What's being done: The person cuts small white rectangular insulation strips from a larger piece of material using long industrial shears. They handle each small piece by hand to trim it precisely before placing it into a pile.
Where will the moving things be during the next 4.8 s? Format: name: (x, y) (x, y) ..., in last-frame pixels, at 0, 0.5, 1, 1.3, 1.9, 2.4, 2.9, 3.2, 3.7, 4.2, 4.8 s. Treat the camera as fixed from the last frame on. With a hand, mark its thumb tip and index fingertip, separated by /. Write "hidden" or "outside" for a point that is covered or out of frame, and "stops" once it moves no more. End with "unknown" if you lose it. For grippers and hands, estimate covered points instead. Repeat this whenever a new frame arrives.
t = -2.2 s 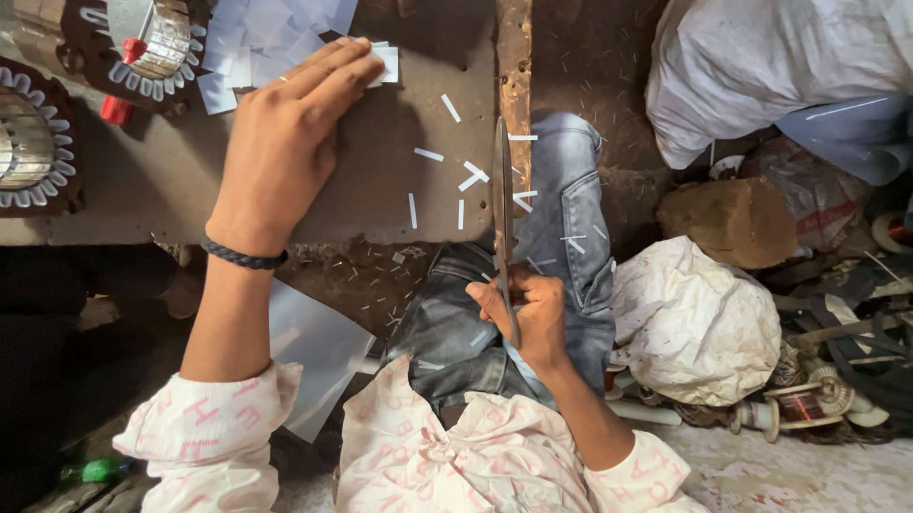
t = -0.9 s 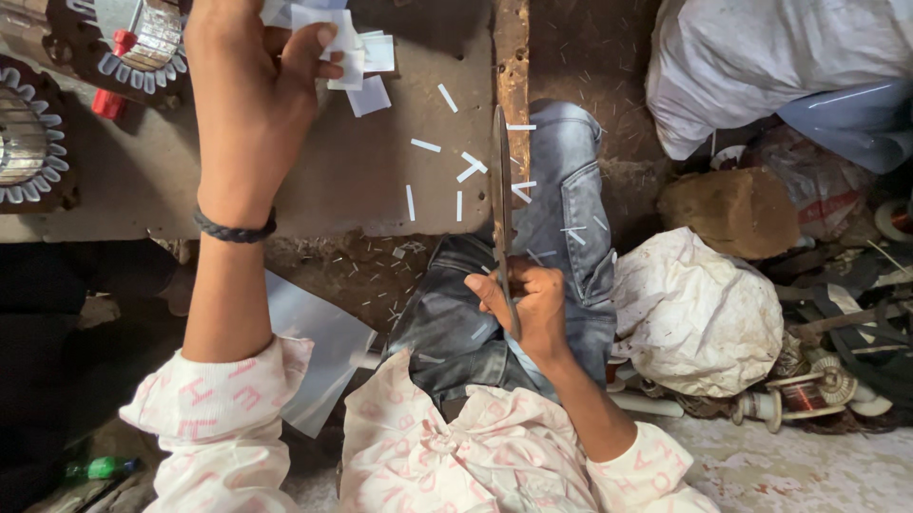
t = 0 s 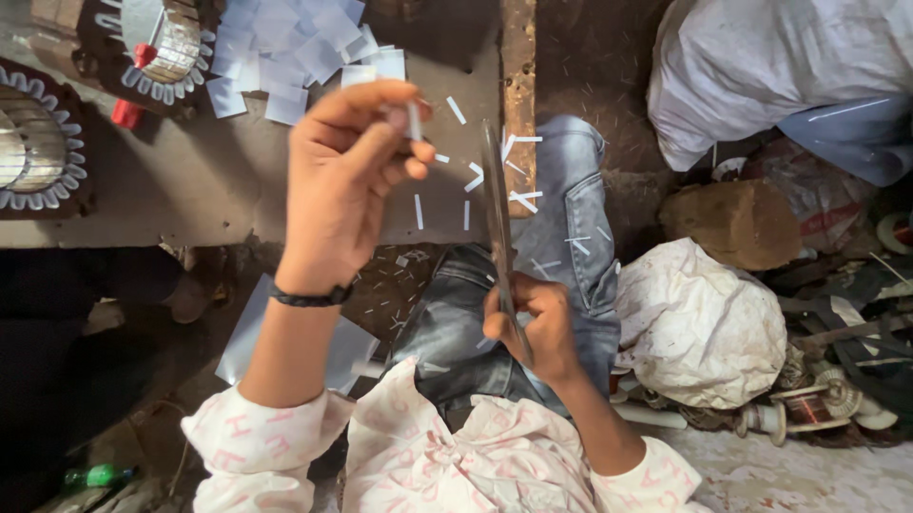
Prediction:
long metal shears: (501, 245) (483, 250) (495, 244) (503, 236) (500, 242) (480, 252) (493, 248) (504, 240) stops
small white insulation square: (414, 120) (434, 118) (457, 146) (436, 132) (434, 124) (430, 120) (454, 149) (463, 157) (446, 125) (463, 139) (467, 144)
left hand: (396, 109)/(405, 86) (432, 124)/(435, 83) (463, 141)/(466, 107) (436, 117)/(423, 106) (426, 125)/(436, 96) (428, 125)/(433, 87) (460, 150)/(466, 117) (461, 150)/(445, 128) (453, 135)/(444, 92) (469, 150)/(464, 113) (473, 157)/(471, 119)
right hand: (482, 327)/(494, 316) (483, 344)/(488, 330) (476, 319)/(494, 324) (485, 319)/(501, 319) (487, 336)/(498, 322) (478, 349)/(491, 332) (474, 330)/(494, 325) (487, 321)/(505, 319) (478, 319)/(503, 310) (466, 303)/(491, 294) (475, 307)/(500, 304)

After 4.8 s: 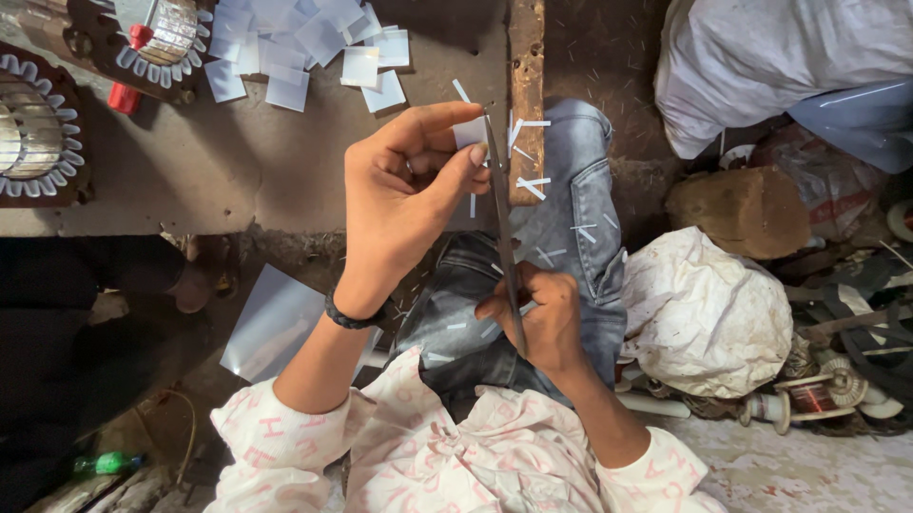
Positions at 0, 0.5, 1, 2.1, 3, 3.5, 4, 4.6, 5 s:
long metal shears: (504, 235) (502, 233) (499, 237) (503, 231) (477, 247) (488, 248) (489, 241) (493, 242) (484, 249)
small white insulation square: (471, 135) (425, 101) hidden hidden hidden hidden hidden hidden hidden
small white insulation square: (359, 66) (359, 66) hidden (345, 78) (426, 121) (446, 137) (447, 149) (415, 124) (408, 122)
left hand: (476, 149)/(475, 110) (423, 118)/(419, 77) (327, 107)/(347, 57) (342, 74)/(343, 35) (420, 125)/(431, 85) (451, 141)/(452, 83) (456, 152)/(458, 113) (411, 123)/(423, 92) (411, 123)/(413, 78)
right hand: (477, 302)/(503, 299) (494, 294)/(499, 306) (480, 293)/(484, 301) (478, 297)/(495, 303) (477, 344)/(489, 326) (482, 344)/(494, 326) (476, 315)/(490, 322) (484, 337)/(495, 321) (480, 345)/(491, 325)

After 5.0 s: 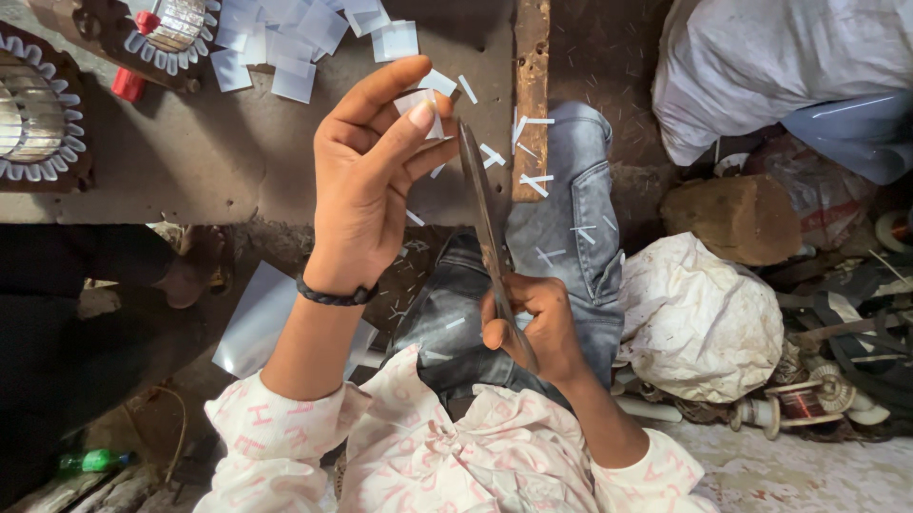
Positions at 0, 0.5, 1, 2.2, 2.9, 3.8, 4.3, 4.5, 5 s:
long metal shears: (488, 245) (492, 245) (494, 238) (510, 231) (483, 244) (508, 237) (488, 244) stops
small white insulation square: (419, 114) (456, 138) (431, 115) hidden hidden hidden hidden hidden hidden
small white insulation square: (438, 86) (438, 86) hidden (471, 135) (431, 114) (450, 134) (436, 127) (426, 117) (458, 138)
left hand: (421, 116)/(424, 71) (461, 142)/(467, 103) (419, 124)/(426, 86) (473, 136)/(483, 112) (427, 116)/(431, 74) (436, 116)/(427, 107) (433, 130)/(440, 100) (429, 121)/(431, 86) (464, 144)/(468, 109)
right hand: (483, 341)/(492, 322) (491, 342)/(496, 325) (474, 316)/(496, 321) (492, 309)/(501, 310) (482, 338)/(491, 322) (490, 324)/(500, 314) (482, 341)/(496, 324) stops

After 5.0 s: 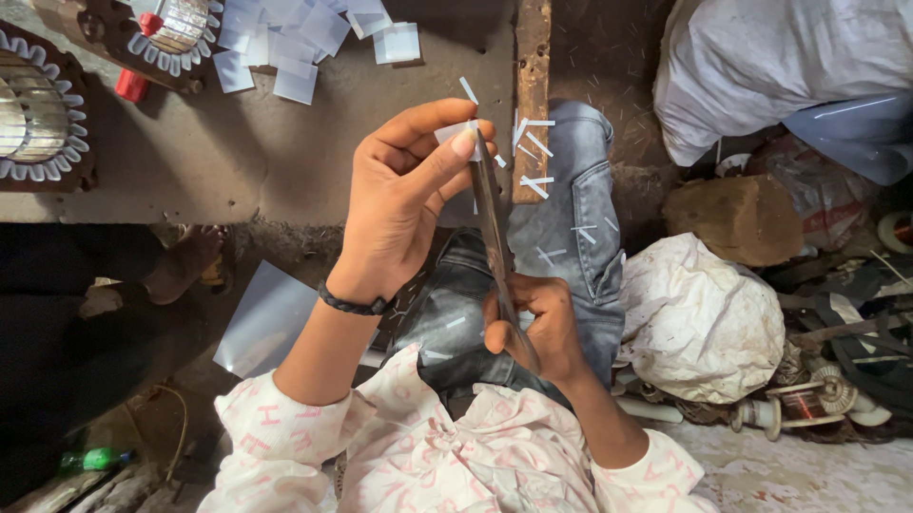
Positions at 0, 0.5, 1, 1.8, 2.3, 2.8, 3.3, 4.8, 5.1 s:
long metal shears: (494, 247) (504, 233) (508, 235) (498, 238) (488, 249) (489, 251) (488, 246) (494, 246) (505, 235)
small white insulation square: hidden hidden (438, 88) (413, 162) (421, 122) (448, 138) (450, 148) (457, 146) (425, 119)
small white insulation square: hidden hidden (396, 94) (379, 85) stops
left hand: (464, 145)/(467, 111) (348, 38)/(351, 9) (456, 133)/(438, 103) (410, 165)/(413, 137) (423, 126)/(426, 97) (454, 148)/(459, 111) (455, 142)/(460, 113) (468, 149)/(471, 118) (425, 116)/(428, 93)
right hand: (484, 341)/(495, 326) (492, 307)/(501, 319) (491, 298)/(498, 312) (484, 327)/(498, 318) (482, 341)/(494, 329) (487, 348)/(496, 329) (474, 326)/(492, 322) (478, 331)/(495, 324) (491, 313)/(503, 317)

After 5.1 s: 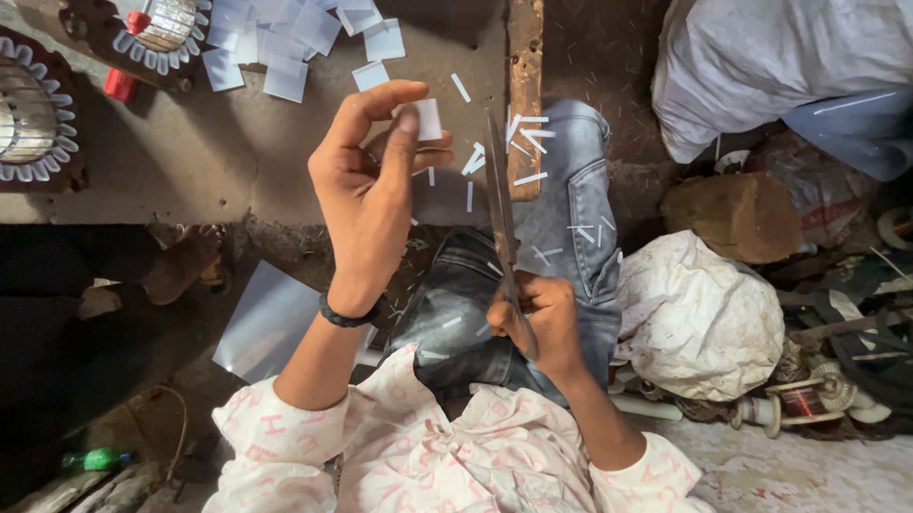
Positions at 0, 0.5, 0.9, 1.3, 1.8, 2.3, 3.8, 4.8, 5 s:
small white insulation square: (419, 120) (447, 126) (448, 123) (452, 123) (458, 162) (450, 143) (471, 155) (327, 32) hidden
left hand: (420, 117)/(422, 94) (436, 125)/(433, 96) (448, 130)/(442, 96) (456, 137)/(447, 98) (461, 171)/(452, 139) (460, 154)/(453, 119) (479, 166)/(477, 132) (339, 58)/(323, 30) (306, 40)/(294, 14)

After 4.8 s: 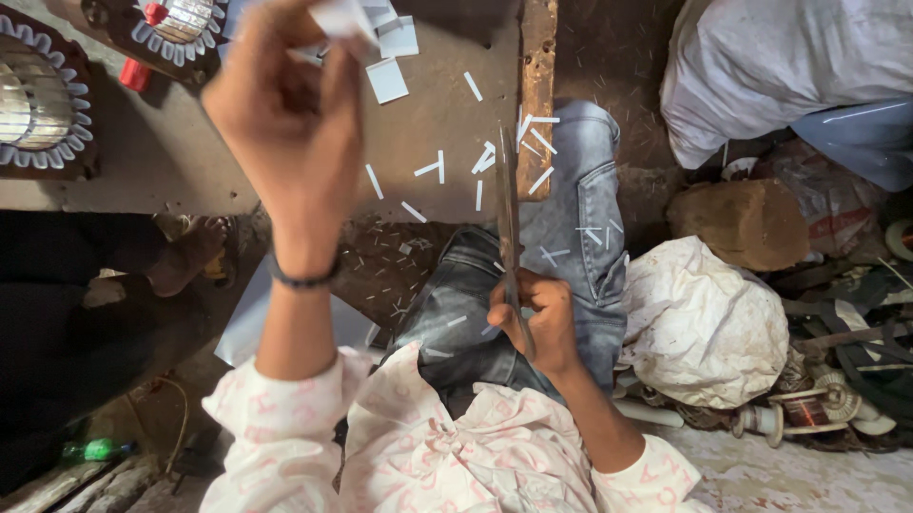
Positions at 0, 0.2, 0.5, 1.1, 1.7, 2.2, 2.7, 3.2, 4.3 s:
long metal shears: (509, 239) (505, 242) (508, 241) (506, 243) (505, 247) (504, 250) (496, 250) (493, 250) (503, 246)
small white insulation square: (387, 80) (387, 80) (360, 59) (330, 50) stops
small white insulation square: (398, 37) (398, 37) (398, 37) (432, 153) (446, 157) (451, 141) (429, 125) (459, 138) (444, 126)
left hand: (353, 47)/(339, 17) (321, 28)/(310, 1) (382, 112)/(371, 93) (454, 227)/(430, 169) (433, 148)/(442, 122) (438, 136)/(448, 98) (434, 132)/(437, 95) (463, 144)/(467, 101) (436, 121)/(450, 94)
right hand: (485, 314)/(500, 309) (485, 311)/(497, 309) (483, 305)/(498, 308) (484, 310)/(500, 312) (480, 328)/(501, 322) (482, 334)/(497, 326) (478, 341)/(493, 327) (485, 343)/(495, 328) (488, 336)/(498, 322)

